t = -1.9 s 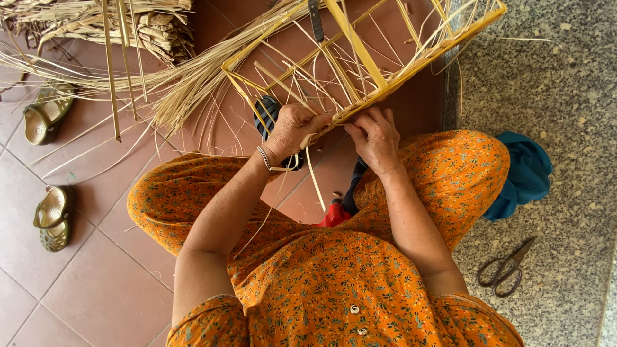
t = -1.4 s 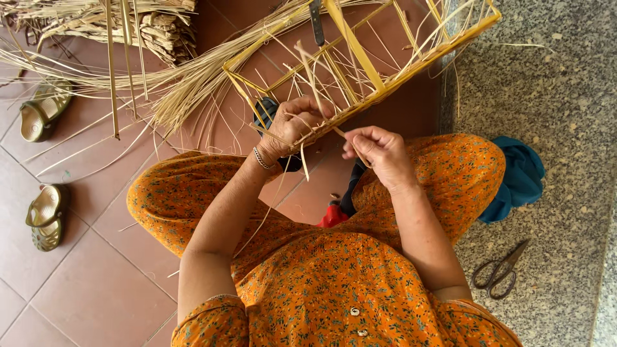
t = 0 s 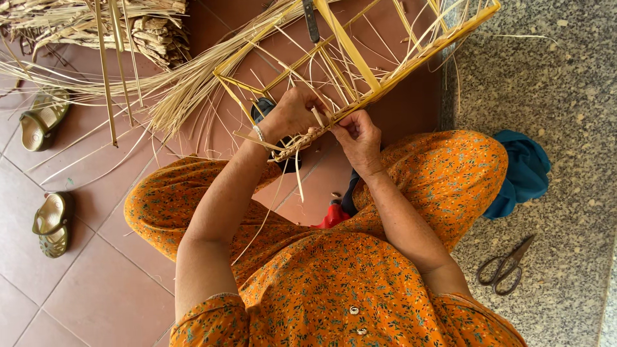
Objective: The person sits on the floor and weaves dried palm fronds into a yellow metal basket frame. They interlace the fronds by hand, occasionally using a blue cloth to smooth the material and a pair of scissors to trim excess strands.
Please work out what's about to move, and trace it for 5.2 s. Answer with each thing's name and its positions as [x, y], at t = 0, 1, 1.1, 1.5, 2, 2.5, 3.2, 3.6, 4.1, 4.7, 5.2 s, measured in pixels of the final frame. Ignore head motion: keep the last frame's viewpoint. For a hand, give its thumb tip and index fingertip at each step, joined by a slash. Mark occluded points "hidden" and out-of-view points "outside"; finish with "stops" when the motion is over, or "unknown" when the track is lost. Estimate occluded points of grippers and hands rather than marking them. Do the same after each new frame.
left hand: [325, 122]/[328, 112] [321, 134]/[328, 122] [325, 137]/[327, 122] [327, 127]/[324, 121] [322, 118]/[329, 110] [324, 109]/[318, 97] [318, 110]/[324, 105] [327, 119]/[329, 112] [329, 120]/[333, 111] [329, 120]/[331, 112] [332, 130]/[332, 121]
right hand: [332, 126]/[341, 125] [338, 138]/[338, 130] [341, 137]/[342, 133] [380, 121]/[373, 127] [328, 108]/[329, 111] [345, 121]/[347, 120] [333, 121]/[343, 125] [334, 122]/[341, 124] [336, 126]/[342, 124] [334, 128]/[341, 127] [344, 128]/[343, 126]

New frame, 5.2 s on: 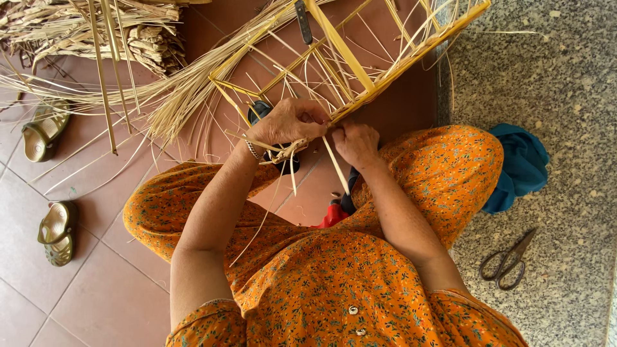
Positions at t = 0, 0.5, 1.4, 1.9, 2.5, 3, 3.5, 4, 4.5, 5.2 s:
left hand: [325, 132]/[325, 122] [323, 128]/[322, 120] [324, 111]/[324, 93] [322, 109]/[327, 101] [330, 120]/[330, 113] [327, 121]/[332, 114] [329, 113]/[329, 110] [318, 105]/[320, 107] [329, 115]/[332, 106] [321, 112]/[327, 104]
right hand: [338, 128]/[338, 126] [363, 129]/[360, 136] [338, 120]/[345, 118] [337, 120]/[344, 122] [337, 121]/[345, 121] [334, 125]/[341, 122] [346, 127]/[350, 125] [349, 136]/[350, 144] [329, 101]/[332, 108] [339, 116]/[347, 116]

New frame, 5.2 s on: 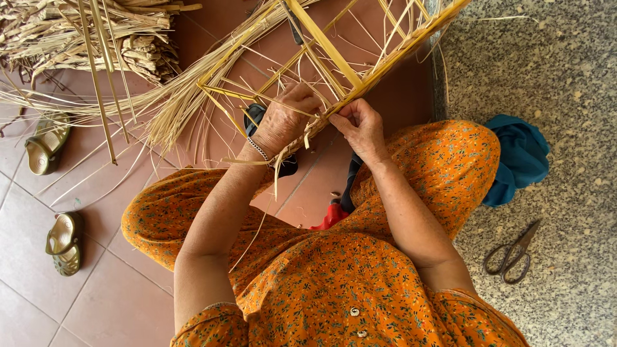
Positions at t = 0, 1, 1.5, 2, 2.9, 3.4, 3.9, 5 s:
yellow metal basket frame with woven panel: [337, 64] [339, 64] [334, 63] [318, 51] [339, 59] [373, 69] [368, 74] [368, 80]
left hand: [313, 113]/[319, 106] [323, 118]/[325, 111] [309, 130]/[324, 111] [311, 119]/[317, 107] [159, 37]/[140, 7] [127, 57]/[121, 39] [111, 34]/[91, 4] [133, 19]/outside
right hand: [332, 116]/[341, 116] [328, 122]/[337, 116] [334, 125]/[334, 118] [332, 120]/[331, 114] [352, 121]/[359, 121] [379, 110]/[386, 112] [373, 111]/[380, 113] [364, 116]/[371, 117]

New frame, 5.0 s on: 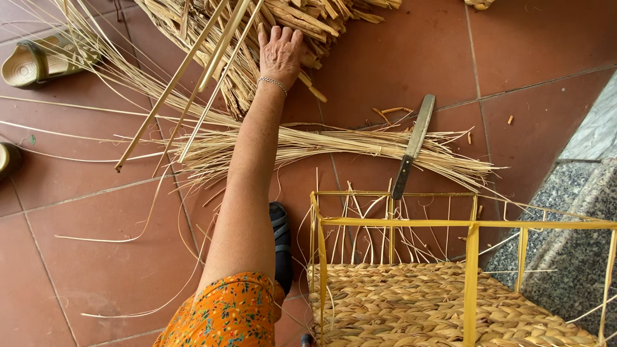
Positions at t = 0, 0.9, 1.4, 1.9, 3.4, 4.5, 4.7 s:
yellow metal basket frame with woven panel: [453, 284] [452, 272] [447, 307] [447, 307] [447, 307] [458, 314] [458, 277]
long dried palm frond: hidden [411, 127] outside outside outside outside outside
left hand: [293, 57]/[296, 33] [464, 206]/[499, 207] outside outside outside outside [418, 323]/[427, 313]
right hand: [430, 312]/[433, 317] [423, 316]/[425, 318] outside outside outside outside outside

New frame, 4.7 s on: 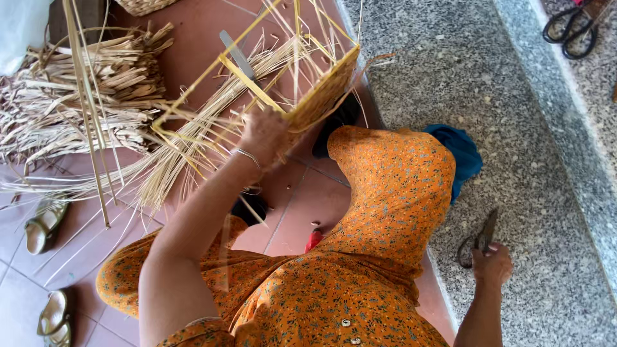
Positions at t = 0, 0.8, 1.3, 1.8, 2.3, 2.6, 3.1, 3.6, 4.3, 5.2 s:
yellow metal basket frame with woven panel: [265, 92] [241, 91] [235, 101] [235, 107] stops
dark metal scissors: [482, 239] [503, 191] [453, 190] [350, 209] [333, 207] [327, 212] [330, 221] [430, 222] [497, 229] [502, 244]
blue cloth: [458, 154] [458, 154] [458, 154] [458, 154] [458, 154] [458, 154] [458, 154] [458, 154] [458, 154] [512, 204]
long dried palm frond: [337, 104] [305, 123] [304, 143] [310, 101] [301, 116] [303, 121] [297, 128] [339, 124] [335, 86] [427, 95]
left hand: [276, 142]/[279, 131] [245, 141]/[248, 122] [228, 149]/[236, 142] [239, 149]/[240, 144] [279, 191]/[283, 189] [281, 196]/[279, 190] [295, 172]/[302, 169] [311, 174]/[313, 171] [324, 145]/[330, 139] [387, 147]/[391, 137]
right hand: [470, 244]/[492, 240] [509, 197]/[503, 184] [450, 193]/[447, 171] [353, 229]/[330, 185] [319, 217]/[315, 193] [307, 215]/[308, 194] [311, 222]/[311, 210] [420, 224]/[412, 207] [456, 204]/[472, 195] [594, 203]/[578, 201]

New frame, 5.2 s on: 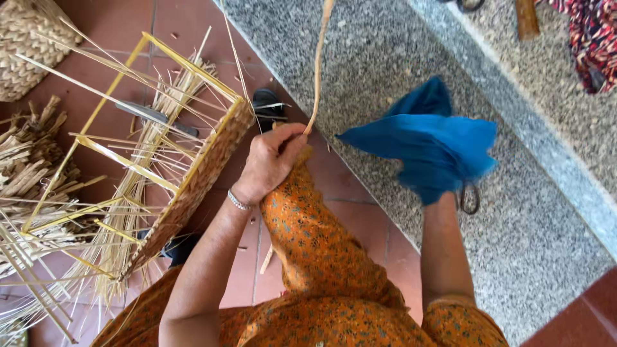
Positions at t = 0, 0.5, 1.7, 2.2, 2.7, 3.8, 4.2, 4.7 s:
blue cloth: [429, 143] [347, 118] [236, 183] [244, 169] [253, 115] [225, 215] [226, 243] [215, 189]
long dried palm frond: [317, 69] [283, 44] [213, 153] [227, 113] [212, 192] [199, 211] [176, 239] [192, 201]
left hand: [304, 133]/[304, 123] [328, 115]/[330, 101] [248, 178]/[243, 171] [268, 220]/[263, 214] [239, 265]/[238, 261] [196, 216]/[196, 207] [108, 248]/[125, 239] [195, 214]/[183, 213]
right hand: [501, 109]/[489, 113] [332, 93]/[328, 99] [230, 165]/[230, 168] [233, 146]/[230, 149] [256, 99]/[248, 104] [251, 217]/[246, 215] [251, 243]/[250, 235] [263, 189]/[245, 159]

